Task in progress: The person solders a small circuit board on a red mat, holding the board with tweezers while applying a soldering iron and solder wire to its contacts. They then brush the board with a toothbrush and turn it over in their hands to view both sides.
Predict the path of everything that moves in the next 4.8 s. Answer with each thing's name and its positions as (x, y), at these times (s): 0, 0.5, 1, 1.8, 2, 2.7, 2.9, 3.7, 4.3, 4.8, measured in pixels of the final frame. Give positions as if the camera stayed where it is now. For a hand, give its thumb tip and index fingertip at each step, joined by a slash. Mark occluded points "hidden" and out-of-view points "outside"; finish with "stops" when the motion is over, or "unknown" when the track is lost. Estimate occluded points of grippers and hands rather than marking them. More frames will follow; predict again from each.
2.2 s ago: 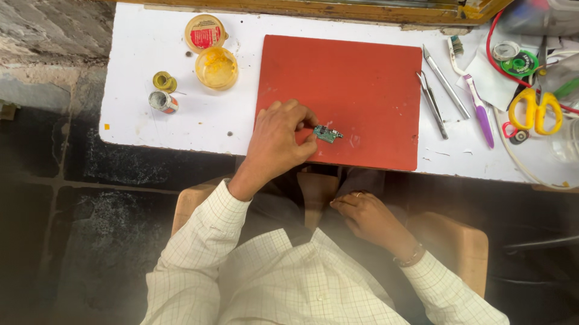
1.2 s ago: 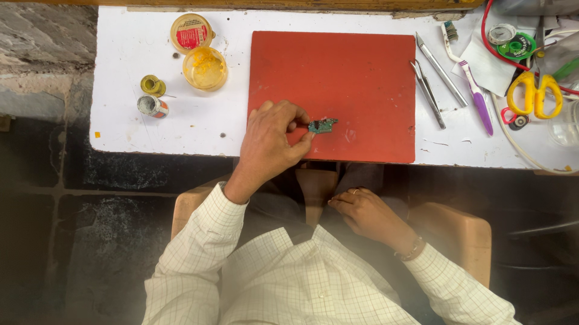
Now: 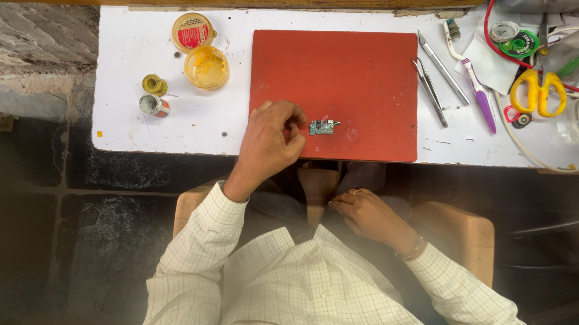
left hand: (294, 131)/(301, 122) (287, 129)/(295, 120) (285, 121)/(292, 117) (329, 139)/(320, 115) (335, 148)/(327, 124) (302, 124)/(300, 112) (304, 130)/(303, 110) (310, 138)/(313, 106) (311, 136)/(317, 104) (311, 135)/(318, 106)

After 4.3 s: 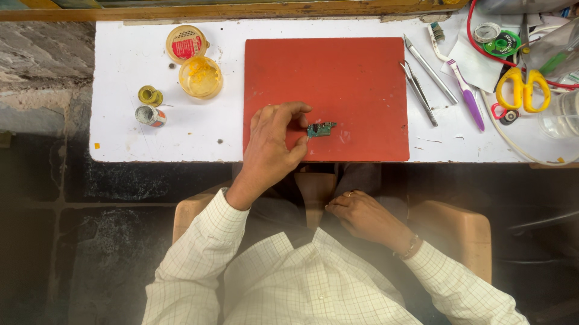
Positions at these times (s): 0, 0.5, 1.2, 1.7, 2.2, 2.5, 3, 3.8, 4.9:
left hand: (304, 140)/(307, 109) (303, 139)/(308, 111) (303, 138)/(309, 106) (292, 138)/(292, 129) (343, 199)/(342, 196) (337, 202)/(345, 187) (338, 209)/(327, 202) (328, 213)/(323, 211) (279, 155)/(264, 127)
right hand: (342, 217)/(330, 208) (341, 215)/(330, 208) (344, 216)/(331, 208) (344, 215)/(334, 208) (340, 217)/(334, 210) (347, 203)/(342, 196) (342, 209)/(340, 201) (337, 215)/(345, 211) unknown

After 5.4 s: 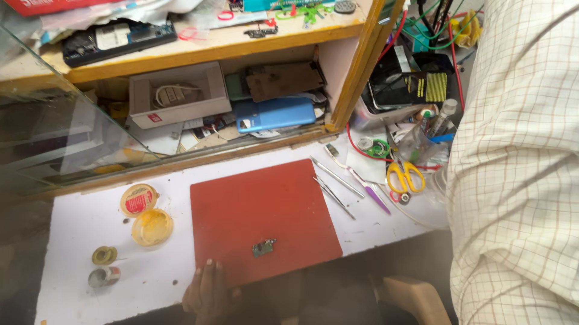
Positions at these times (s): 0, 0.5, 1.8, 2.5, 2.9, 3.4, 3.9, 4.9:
black soldering iron: hidden hidden hidden (340, 261) (334, 266) (329, 264) (329, 265) (320, 278)
left hand: (238, 284)/(219, 255) (231, 283)/(211, 257) (239, 269)/(228, 256) (257, 259)/(256, 245) (257, 260)/(252, 248) (258, 260)/(251, 250) (258, 260)/(251, 251) (251, 265)/(248, 252)

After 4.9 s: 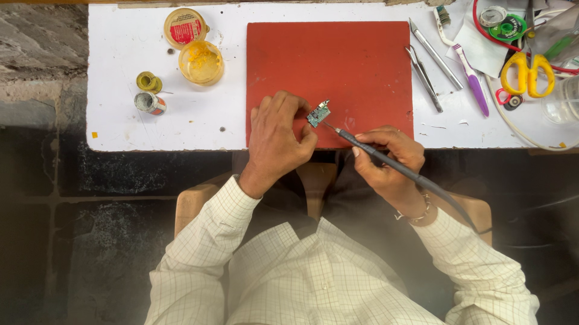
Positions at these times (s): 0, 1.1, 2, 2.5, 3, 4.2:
black soldering iron: (380, 156) (459, 118) (362, 133) (391, 126) (397, 136) (369, 164)
curved metal tweezers: (424, 79) (425, 74) (271, 137) (269, 116) (275, 110) (274, 110)
left hand: (303, 128)/(304, 112) (317, 165)/(314, 157) (265, 142)/(271, 131) (273, 115)/(277, 109) (282, 104)/(283, 109) (283, 103)/(282, 109)
right hand: (356, 146)/(361, 137) (432, 102)/(438, 98) (343, 122)/(338, 113) (370, 119)/(369, 109) (377, 130)/(376, 115) (348, 150)/(347, 141)

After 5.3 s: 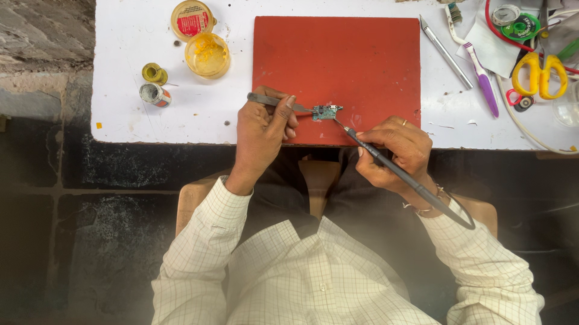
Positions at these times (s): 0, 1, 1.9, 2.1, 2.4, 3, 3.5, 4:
black soldering iron: (382, 160) (399, 145) (394, 142) (395, 125) (389, 125) (386, 128) (386, 126) (387, 122)
left hand: (290, 98)/(290, 104) (279, 95)/(281, 105) (284, 104)/(285, 114) (290, 105)/(290, 116) (288, 104)/(288, 116) (287, 103)/(286, 114) stops
right hand: (367, 145)/(365, 135) (376, 129)/(379, 119) (369, 132)/(367, 123) (362, 121)/(358, 111) (358, 123)/(352, 115) (353, 126)/(346, 118) (353, 122)/(346, 116) (356, 119)/(349, 112)

